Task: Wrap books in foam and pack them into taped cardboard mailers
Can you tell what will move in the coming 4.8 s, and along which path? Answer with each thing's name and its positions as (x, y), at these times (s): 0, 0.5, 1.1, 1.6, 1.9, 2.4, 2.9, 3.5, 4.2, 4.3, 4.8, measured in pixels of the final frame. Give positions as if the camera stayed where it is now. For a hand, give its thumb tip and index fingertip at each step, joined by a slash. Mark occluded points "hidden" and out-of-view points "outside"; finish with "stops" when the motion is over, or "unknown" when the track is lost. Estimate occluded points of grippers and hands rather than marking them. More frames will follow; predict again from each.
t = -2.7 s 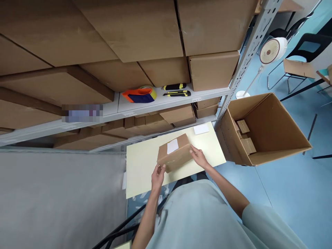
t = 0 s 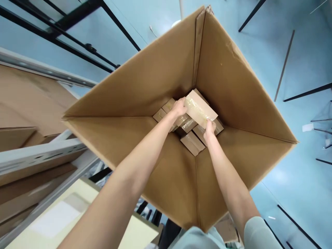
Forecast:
small taped cardboard mailer with white label: (200, 109) (188, 103) (188, 103) (188, 103) hidden hidden hidden hidden hidden hidden hidden
left hand: (186, 108)/(187, 98) (179, 114)/(179, 106) (183, 213)/(187, 193) outside outside outside outside outside outside outside outside
right hand: (206, 118)/(206, 117) (189, 120)/(189, 118) (169, 186)/(174, 171) outside outside outside unknown

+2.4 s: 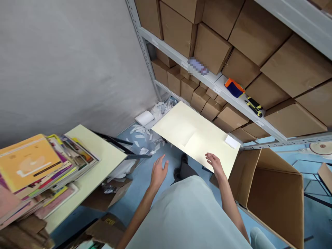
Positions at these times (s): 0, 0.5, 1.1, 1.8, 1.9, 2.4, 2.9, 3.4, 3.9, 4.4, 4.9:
thin orange book: (30, 162) (30, 162) (30, 162) (30, 162) (30, 162) (33, 167) (46, 167) (51, 168) (48, 170) (49, 170) (49, 173)
left hand: (167, 161)/(166, 156) (160, 144)/(159, 140) (83, 167)/(79, 164) outside outside outside/(5, 194) (23, 198)/(29, 192) (24, 199)/(28, 195) (18, 203)/(23, 197) (2, 207)/(15, 196) outside/(8, 198)
right hand: (208, 154)/(206, 154) (193, 133)/(191, 136) (138, 128)/(141, 131) outside/(20, 167) outside/(24, 167) (10, 176)/(34, 170) (49, 167)/(54, 162) (63, 170)/(61, 164) (63, 173)/(59, 166) (63, 173)/(62, 166) (63, 175)/(59, 168)

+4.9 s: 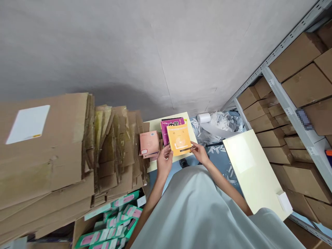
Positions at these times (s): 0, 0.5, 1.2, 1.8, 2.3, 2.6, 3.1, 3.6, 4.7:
thin orange book: (179, 140) (203, 138) (250, 161) (272, 167) (277, 164) (277, 162) (277, 162) (288, 164) (280, 172)
left hand: (172, 150)/(170, 146) (197, 145)/(196, 141) (251, 162)/(250, 159) (277, 167)/(268, 161) (283, 162)/(274, 158) (281, 159)/(273, 157) (281, 158)/(273, 158) (288, 168)/(281, 166) (290, 168)/(279, 167)
right hand: (191, 149)/(188, 142) (212, 152)/(210, 144) (255, 174)/(252, 168) (280, 184)/(277, 179) (284, 179)/(283, 175) (285, 177)/(285, 173) (284, 176)/(283, 174) (287, 164)/(285, 164) (299, 181)/(287, 179)

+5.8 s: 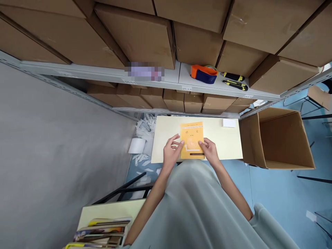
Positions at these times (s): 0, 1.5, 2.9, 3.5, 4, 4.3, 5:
thin orange book: (192, 140) (190, 143) (172, 138) (164, 127) stops
translucent white foam sheet: (164, 139) (164, 139) (164, 139) (164, 139) (173, 148) (173, 146) (169, 144)
left hand: (185, 141)/(182, 136) (175, 140)/(180, 139) (160, 144)/(162, 142) (154, 132)/(155, 129) (153, 148)/(152, 147) (152, 151)/(153, 151) (155, 153)/(156, 154)
right hand: (198, 141)/(197, 141) (202, 141)/(198, 144) (174, 144)/(176, 136) (166, 128)/(169, 128) (190, 143)/(193, 142) (191, 147)/(191, 148) (190, 148)/(192, 146)

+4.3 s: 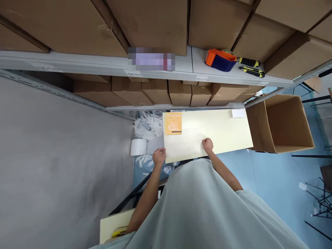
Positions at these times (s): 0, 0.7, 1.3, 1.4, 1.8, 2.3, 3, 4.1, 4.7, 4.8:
thin orange book: (173, 123) (173, 123) (173, 123) (173, 123) (173, 123) (173, 123) (173, 123) (186, 113) (218, 129) (226, 130)
translucent white foam sheet: (184, 142) (181, 140) (193, 139) (197, 138) (208, 137) (203, 141) stops
left hand: (164, 149)/(165, 150) (171, 151)/(171, 152) (190, 146)/(189, 148) (195, 144)/(194, 145) (207, 140)/(207, 141) (206, 142)/(206, 141) (178, 140)/(178, 139) (183, 114)/(182, 115) (217, 128)/(215, 129) (224, 129)/(222, 130)
right hand: (204, 140)/(204, 141) (203, 142)/(204, 140) (219, 139)/(217, 139) (226, 138)/(224, 138) (239, 138)/(237, 138) (239, 136)/(239, 136) (201, 136)/(200, 135) (197, 137)/(196, 130) unknown

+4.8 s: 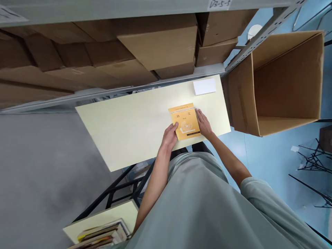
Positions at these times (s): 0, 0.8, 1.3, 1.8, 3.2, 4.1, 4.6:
thin orange book: (185, 122) (197, 120) (197, 120) (197, 121) (177, 125) (175, 127) (175, 126)
translucent white foam sheet: (158, 134) (171, 133) (165, 136) (157, 141) (150, 138) (146, 138) (140, 130)
left hand: (178, 122)/(180, 122) (192, 122)/(189, 126) (192, 122)/(191, 125) (195, 126)/(194, 122) (167, 130)/(168, 131) (169, 125)/(164, 118) (168, 124)/(165, 116)
right hand: (195, 122)/(192, 114) (210, 118)/(209, 118) (211, 118)/(207, 118) (207, 119)/(207, 120) (185, 124)/(187, 126) (179, 123)/(179, 114) (178, 125)/(178, 114)

